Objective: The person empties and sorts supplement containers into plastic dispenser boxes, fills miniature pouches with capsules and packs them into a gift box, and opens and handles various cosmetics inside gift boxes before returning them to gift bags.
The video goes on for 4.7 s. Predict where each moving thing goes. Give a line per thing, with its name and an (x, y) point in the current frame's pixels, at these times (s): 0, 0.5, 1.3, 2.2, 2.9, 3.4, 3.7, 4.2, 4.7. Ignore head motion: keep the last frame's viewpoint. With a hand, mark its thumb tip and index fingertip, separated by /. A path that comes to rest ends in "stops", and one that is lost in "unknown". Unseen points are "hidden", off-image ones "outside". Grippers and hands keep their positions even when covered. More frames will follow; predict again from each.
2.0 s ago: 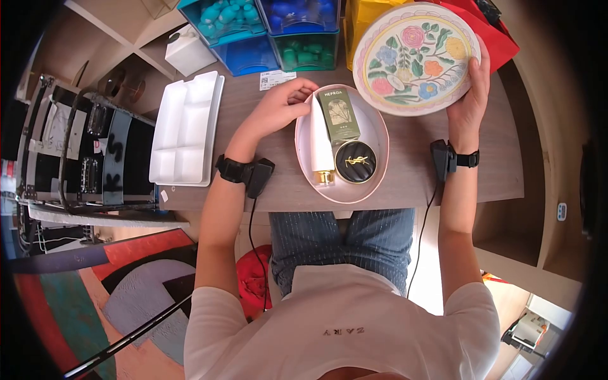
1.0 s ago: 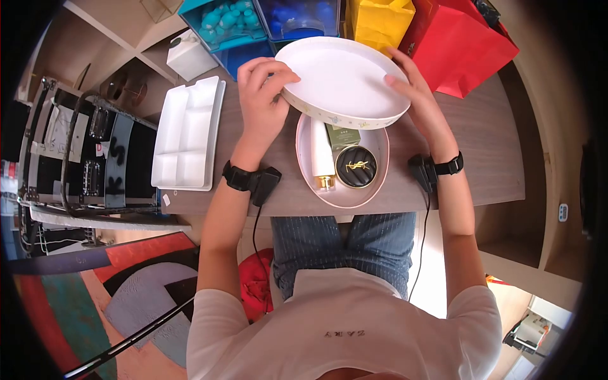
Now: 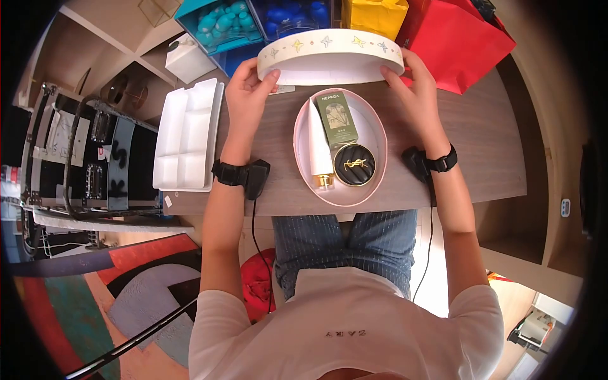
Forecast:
floral oval box lid: (331, 57) (327, 66) (328, 76) (333, 77) (333, 74) (326, 92) (327, 89) (456, 109) (422, 154)
left hand: (279, 72)/(271, 59) (291, 88)/(285, 76) (289, 84)/(286, 73) (290, 84)/(275, 61) (303, 87)/(296, 74) (289, 82)/(282, 62) (294, 87)/(283, 64) (316, 103)/(310, 87) (317, 113)/(317, 95)
right hand: (385, 68)/(390, 50) (372, 95)/(371, 95) (365, 99)/(364, 88) (369, 92)/(368, 77) (377, 80)/(376, 65) (372, 87)/(367, 58) (381, 78)/(379, 59) (493, 133)/(492, 135) (407, 203)/(416, 179)

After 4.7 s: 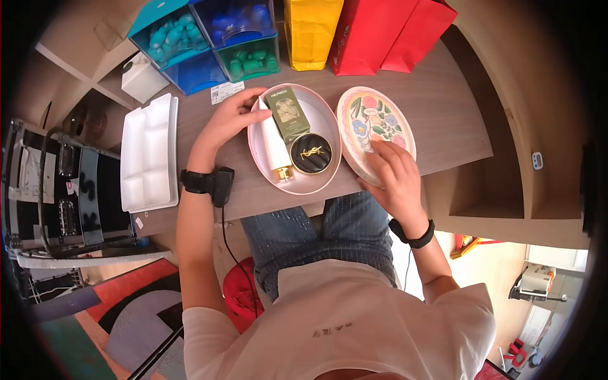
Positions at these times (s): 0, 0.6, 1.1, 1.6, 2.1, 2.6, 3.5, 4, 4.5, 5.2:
floral oval box lid: (376, 131) (372, 131) (361, 131) (355, 128) stops
pink oval gift box base: (295, 140) (289, 142) (278, 147) stops
left hand: (268, 110)/(267, 94) (252, 119)/(267, 89) (231, 81)/(255, 78) (236, 79)/(273, 76) (248, 84)/(275, 84) (258, 95)/(275, 86) (263, 100)/(275, 87) (261, 101)/(275, 86) stops
right hand: (371, 181)/(374, 155) (364, 184)/(359, 156) (355, 183)/(348, 150) (329, 152)/(333, 113) (330, 147)/(330, 114) (329, 151)/(320, 126) stops

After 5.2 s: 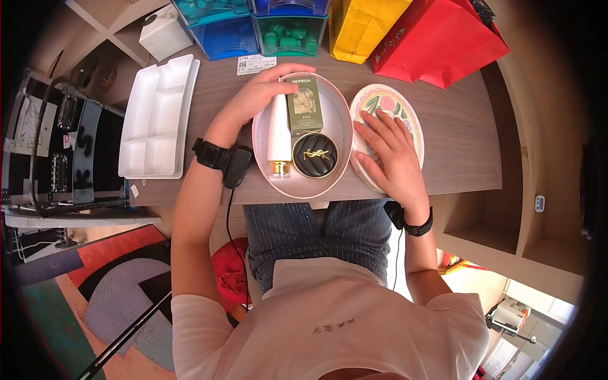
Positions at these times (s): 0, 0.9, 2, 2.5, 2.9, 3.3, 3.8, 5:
green cosmetic carton: (304, 104) (304, 104) (304, 104) (304, 104) (304, 104) (304, 104) (304, 104) (303, 72)

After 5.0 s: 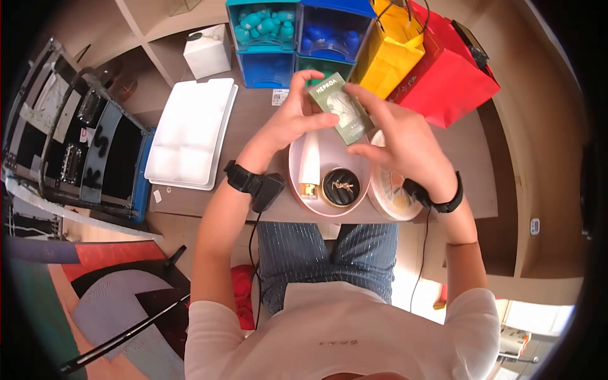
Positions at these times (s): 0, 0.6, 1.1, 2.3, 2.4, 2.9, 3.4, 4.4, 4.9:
green cosmetic carton: (341, 108) (342, 112) (349, 119) (338, 114) (338, 115) (337, 116) (338, 115) (338, 121) (338, 121)
left hand: (337, 118)/(323, 74) (337, 109)/(326, 79) (345, 133)/(339, 96) (348, 118)/(342, 97) (347, 118)/(342, 97) (344, 120)/(340, 98) (337, 110)/(342, 97) (339, 119)/(341, 100) (337, 120)/(340, 100)
right hand: (360, 146)/(355, 87) (367, 132)/(349, 69) (358, 138)/(342, 82) (366, 113)/(356, 79) (366, 113)/(355, 79) (366, 113)/(356, 78) (365, 110)/(360, 83) (364, 118)/(359, 87) (364, 119)/(358, 89)

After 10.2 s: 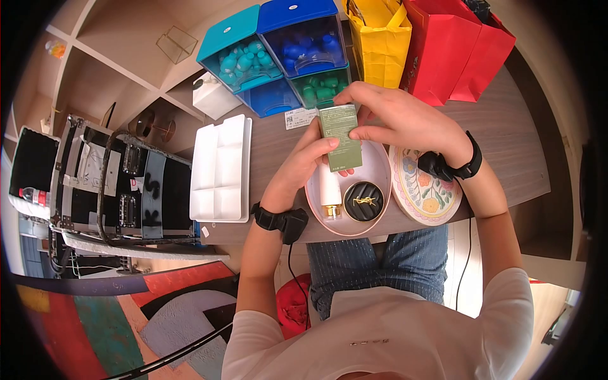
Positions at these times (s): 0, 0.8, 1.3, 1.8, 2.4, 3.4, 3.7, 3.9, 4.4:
right hand: (356, 133)/(342, 103) (356, 133)/(342, 103) (356, 134)/(343, 104) (356, 134)/(343, 104) (357, 133)/(342, 103) (356, 133)/(344, 104) (353, 130)/(344, 104) (352, 121)/(344, 103) (351, 115)/(345, 102)

